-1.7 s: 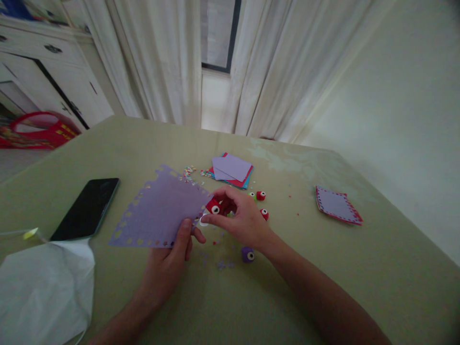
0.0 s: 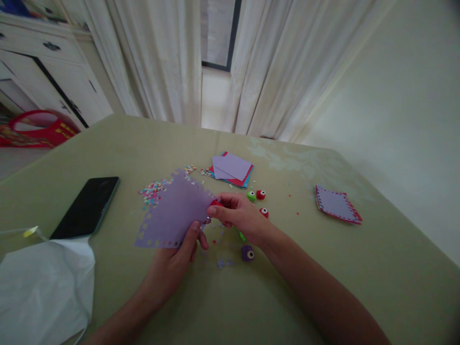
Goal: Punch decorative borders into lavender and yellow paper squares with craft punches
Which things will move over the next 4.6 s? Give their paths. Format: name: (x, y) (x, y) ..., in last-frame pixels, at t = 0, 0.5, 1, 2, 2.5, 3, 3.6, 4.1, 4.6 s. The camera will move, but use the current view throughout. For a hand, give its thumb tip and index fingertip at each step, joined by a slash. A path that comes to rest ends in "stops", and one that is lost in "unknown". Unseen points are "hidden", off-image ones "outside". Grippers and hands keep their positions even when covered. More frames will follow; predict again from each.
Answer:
lavender paper square with punched border: (177, 211) (173, 210) (167, 207) (305, 201) (336, 202) (325, 204) (341, 217) (353, 227) (335, 224)
red craft punch: (215, 205) (213, 211) hidden hidden (280, 217) stops
stack of punched paper squares: (338, 205) (338, 205) (338, 205) (338, 205) (338, 205) (327, 208) (349, 215) (357, 224) (338, 222)
left hand: (201, 222)/(203, 246) (199, 222)/(202, 247) (194, 216)/(202, 221) (233, 262)/(228, 251) (231, 258)/(227, 248) (232, 259)/(227, 249) (320, 270)/(317, 243) (334, 228)/(328, 216) (327, 225)/(323, 213)
right hand: (204, 211)/(211, 215) (202, 221)/(209, 216) (259, 180)/(259, 184) (316, 207)/(303, 211) (347, 199)/(350, 198) (332, 193)/(336, 191) (335, 218)/(332, 210) (345, 233)/(346, 217) (331, 223)/(331, 212)

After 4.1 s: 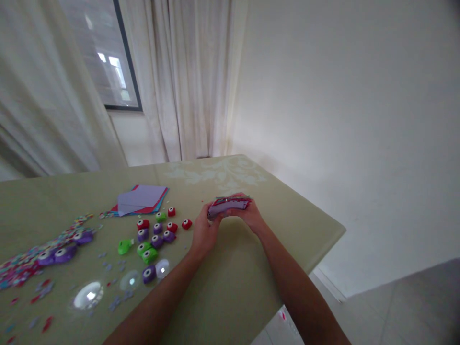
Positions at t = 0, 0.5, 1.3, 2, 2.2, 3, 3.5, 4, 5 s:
lavender paper square with punched border: (227, 206) (221, 210) (230, 194) stops
bunch of colorful craft punches: (155, 236) (155, 236) (155, 236) (155, 234) (152, 236) (154, 235) (155, 235) (155, 233) (164, 230)
green craft punch: (125, 246) (125, 246) (125, 246) (126, 246) (133, 241) (127, 247) (129, 243) (127, 245) hidden
left hand: (222, 213)/(219, 206) (219, 213)/(216, 205) (168, 268)/(182, 247) (125, 249)/(131, 234) (129, 248)/(135, 241) (126, 252)/(124, 250) (132, 247)/(133, 241) (129, 249)/(125, 247) (176, 235)/(171, 212)
right hand: (227, 213)/(230, 201) (222, 210)/(225, 201) (236, 193)/(243, 182) (160, 216)/(163, 205) (157, 221)/(162, 210) (159, 218)/(164, 210) (161, 216)/(166, 209) (161, 217)/(167, 209) (156, 217)/(157, 210)

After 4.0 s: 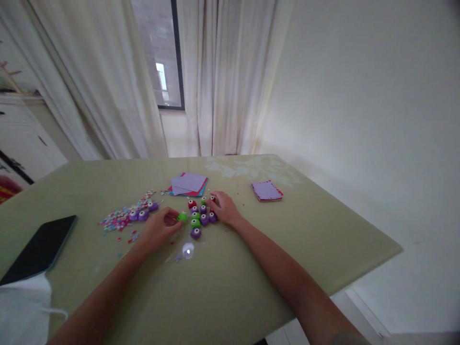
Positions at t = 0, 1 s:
left hand: (184, 221)/(180, 219) (216, 218)/(212, 198)

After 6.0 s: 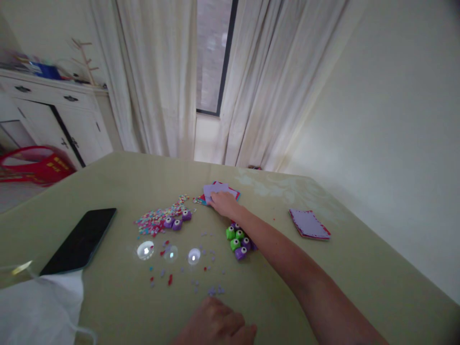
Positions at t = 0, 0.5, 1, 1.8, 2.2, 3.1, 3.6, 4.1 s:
yellow paper square: hidden hidden (224, 200) (223, 211) (223, 246) (228, 254) stops
plain lavender paper squares: (218, 192) (216, 197) (218, 200) (230, 202) stops
left hand: (252, 323)/(243, 343) (237, 300)/(229, 329) (236, 300)/(228, 328) (212, 255)/(224, 263) (226, 257)/(222, 271) (203, 241)/(204, 239) (202, 238)/(202, 236) (201, 238)/(200, 240)
right hand: (208, 203)/(211, 200) (217, 202)/(223, 204) (225, 199)/(226, 204) (239, 232)/(231, 224) (255, 272)/(256, 234) (247, 245)/(245, 255) stops

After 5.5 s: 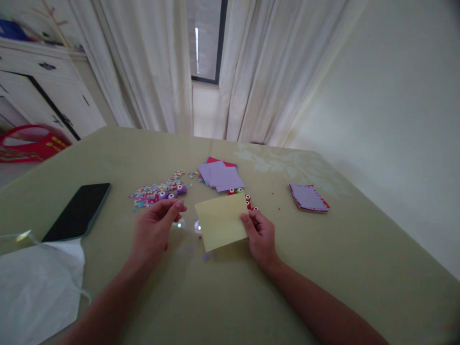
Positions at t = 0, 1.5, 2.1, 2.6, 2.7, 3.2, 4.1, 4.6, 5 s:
yellow paper square: (223, 221) (217, 220) (216, 220) (215, 221) (215, 221) (204, 206) (135, 174) (136, 175) (140, 176)
bunch of colorful craft punches: (246, 199) (246, 199) (246, 199) (246, 199) (246, 199) (246, 199) (227, 217) (213, 221) (207, 225)
left hand: (185, 203)/(184, 206) (207, 218)/(206, 220) (208, 218)/(205, 221) (207, 218)/(206, 218) (208, 218)/(206, 220) (194, 208)/(193, 210) (133, 186)/(135, 188) (133, 186)/(136, 190) (134, 186)/(137, 192)
right hand: (242, 215)/(241, 224) (240, 220)/(240, 212) (239, 220)/(239, 207) (239, 220)/(239, 203) (239, 220)/(240, 203) (261, 206)/(253, 196) (233, 192)/(231, 185) (219, 192)/(218, 187) (210, 196)/(209, 187)

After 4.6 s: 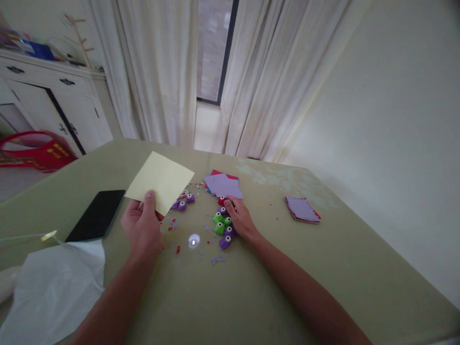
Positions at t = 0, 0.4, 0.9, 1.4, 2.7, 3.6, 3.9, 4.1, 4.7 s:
yellow paper square: (160, 182) (163, 184) (164, 184) (159, 182) (206, 201) (221, 216) (218, 222) stops
bunch of colorful craft punches: (224, 223) (219, 227) (215, 222) (191, 215) hidden (194, 206) stops
purple craft punch: hidden hidden hidden hidden (219, 246) (247, 234) (243, 239) (243, 237) (242, 244)
left hand: (157, 192)/(158, 195) (158, 191)/(159, 197) (159, 192)/(159, 201) (154, 191)/(156, 199) (201, 208)/(197, 207) (224, 233)/(215, 230) (224, 238)/(218, 235) (223, 235)/(216, 234) (226, 234)/(221, 242)
right hand: (226, 200)/(223, 196) (218, 203)/(215, 196) (205, 244)/(212, 207) (182, 223)/(190, 200) (218, 250)/(213, 243) (243, 241)/(240, 234) (245, 235)/(238, 234) (244, 242)/(242, 234) (239, 250)/(235, 242)

